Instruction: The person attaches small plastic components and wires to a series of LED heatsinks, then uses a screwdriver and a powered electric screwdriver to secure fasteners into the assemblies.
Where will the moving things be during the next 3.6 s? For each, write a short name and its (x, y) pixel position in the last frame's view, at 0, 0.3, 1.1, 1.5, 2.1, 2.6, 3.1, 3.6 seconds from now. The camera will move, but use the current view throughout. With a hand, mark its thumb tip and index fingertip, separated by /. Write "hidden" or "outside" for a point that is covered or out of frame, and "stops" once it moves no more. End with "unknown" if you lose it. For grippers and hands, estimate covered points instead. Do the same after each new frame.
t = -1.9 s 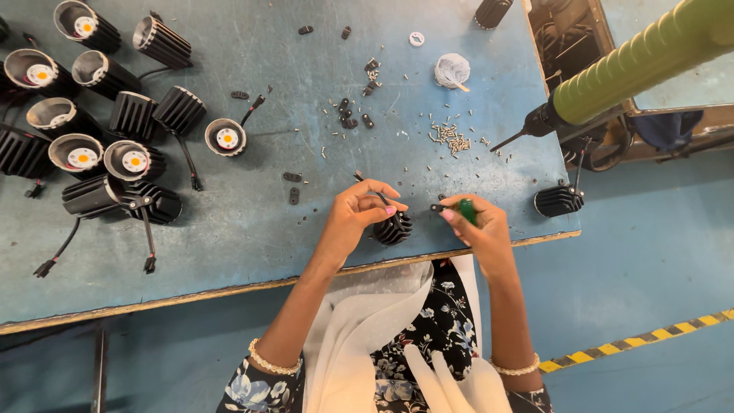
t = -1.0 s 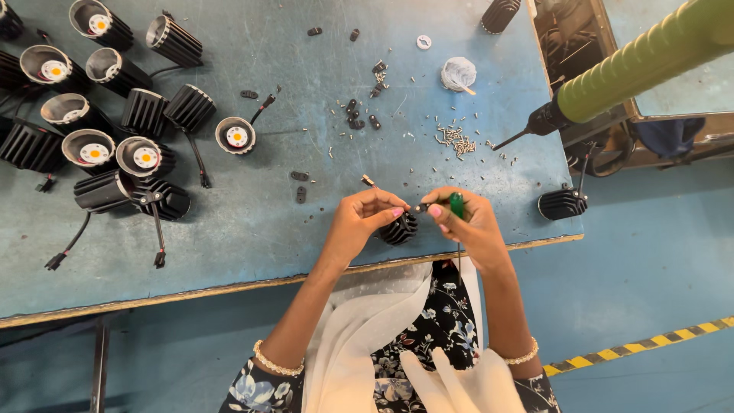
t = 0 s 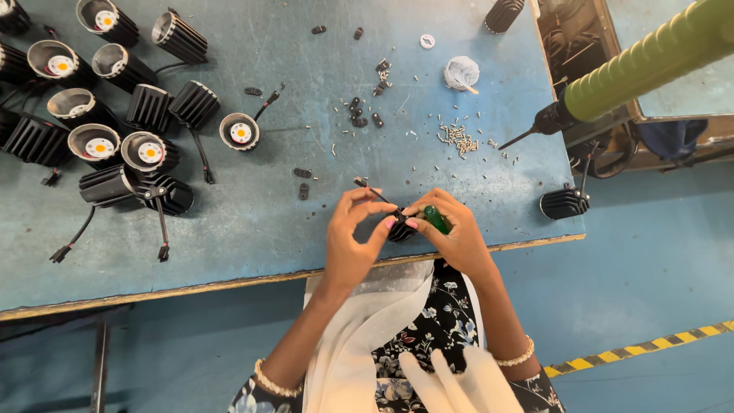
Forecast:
green-handled screwdriver: (438, 221) (439, 219) (441, 219) (438, 222) (438, 225) (437, 217) (440, 223) (531, 207)
right hand: (409, 222)/(409, 213) (412, 221)/(410, 209) (414, 218)/(414, 211) (416, 223)/(412, 213) (418, 223)/(416, 215) (422, 216)/(414, 211) (418, 222)/(414, 215) (594, 208)/(572, 204)

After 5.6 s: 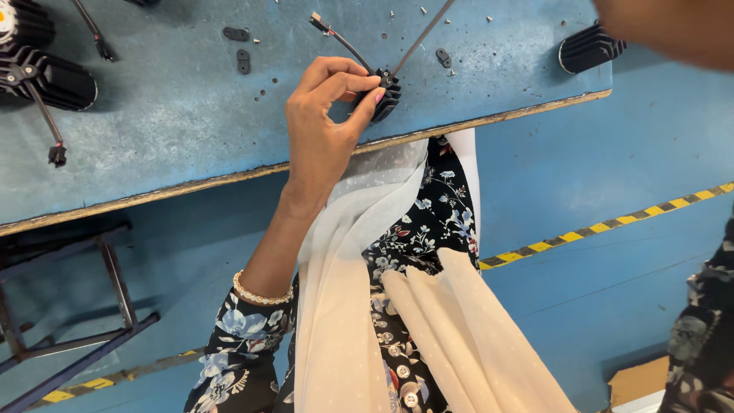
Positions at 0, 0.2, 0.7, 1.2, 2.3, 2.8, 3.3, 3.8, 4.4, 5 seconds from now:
green-handled screwdriver: (427, 32) (434, 31) (420, 24) hidden outside outside outside outside (453, 117) (433, 116)
left hand: (378, 91)/(378, 80) (378, 90)/(377, 78) (379, 91)/(376, 81) (373, 91)/(371, 81) (375, 94)/(372, 82) (378, 93)/(373, 83) (379, 95)/(374, 86) (381, 100)/(375, 90) (378, 100)/(389, 87) (396, 107)/(381, 90)
right hand: (490, 5)/(500, 1) (484, 3)/outside (473, 3)/outside unknown

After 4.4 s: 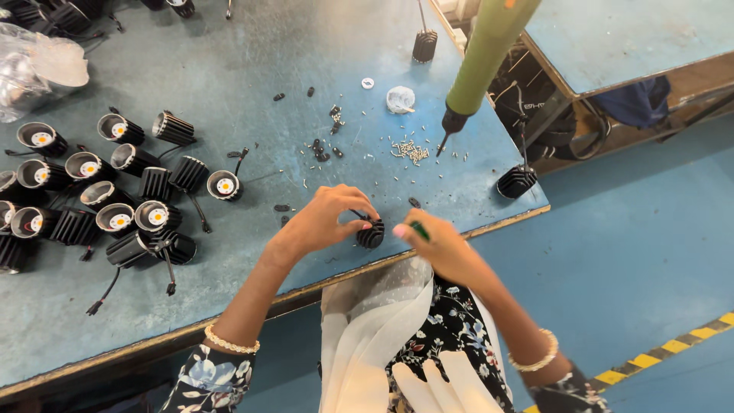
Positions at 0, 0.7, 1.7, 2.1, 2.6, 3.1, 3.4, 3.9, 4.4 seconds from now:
black finned LED heatsink with cable: (369, 232) (376, 231) (386, 231) (389, 234) (389, 220) stops
green-handled screwdriver: (421, 232) (407, 233) (423, 235) (415, 242) (423, 220) (414, 251) (433, 236) (444, 202) (451, 212)
small black plastic cable clamp: (374, 221) (378, 221) (385, 220) (386, 220) (390, 211) (392, 214) (392, 215) (388, 206) (378, 187)
left hand: (368, 228)/(374, 220) (381, 231)/(370, 222) (380, 225)/(379, 219) (380, 225)/(382, 217) (383, 218)/(383, 208) (387, 219)/(387, 205) (385, 219)/(386, 215) (380, 212)/(382, 203) (368, 182)/(376, 189)
right hand: (397, 229)/(410, 232) (385, 243)/(376, 211) (395, 219)/(390, 220) (386, 245)/(392, 223) (397, 230)/(400, 213) (390, 242)/(390, 234) (403, 224)/(405, 214) (417, 195)/(417, 193) (428, 234)/(450, 234)

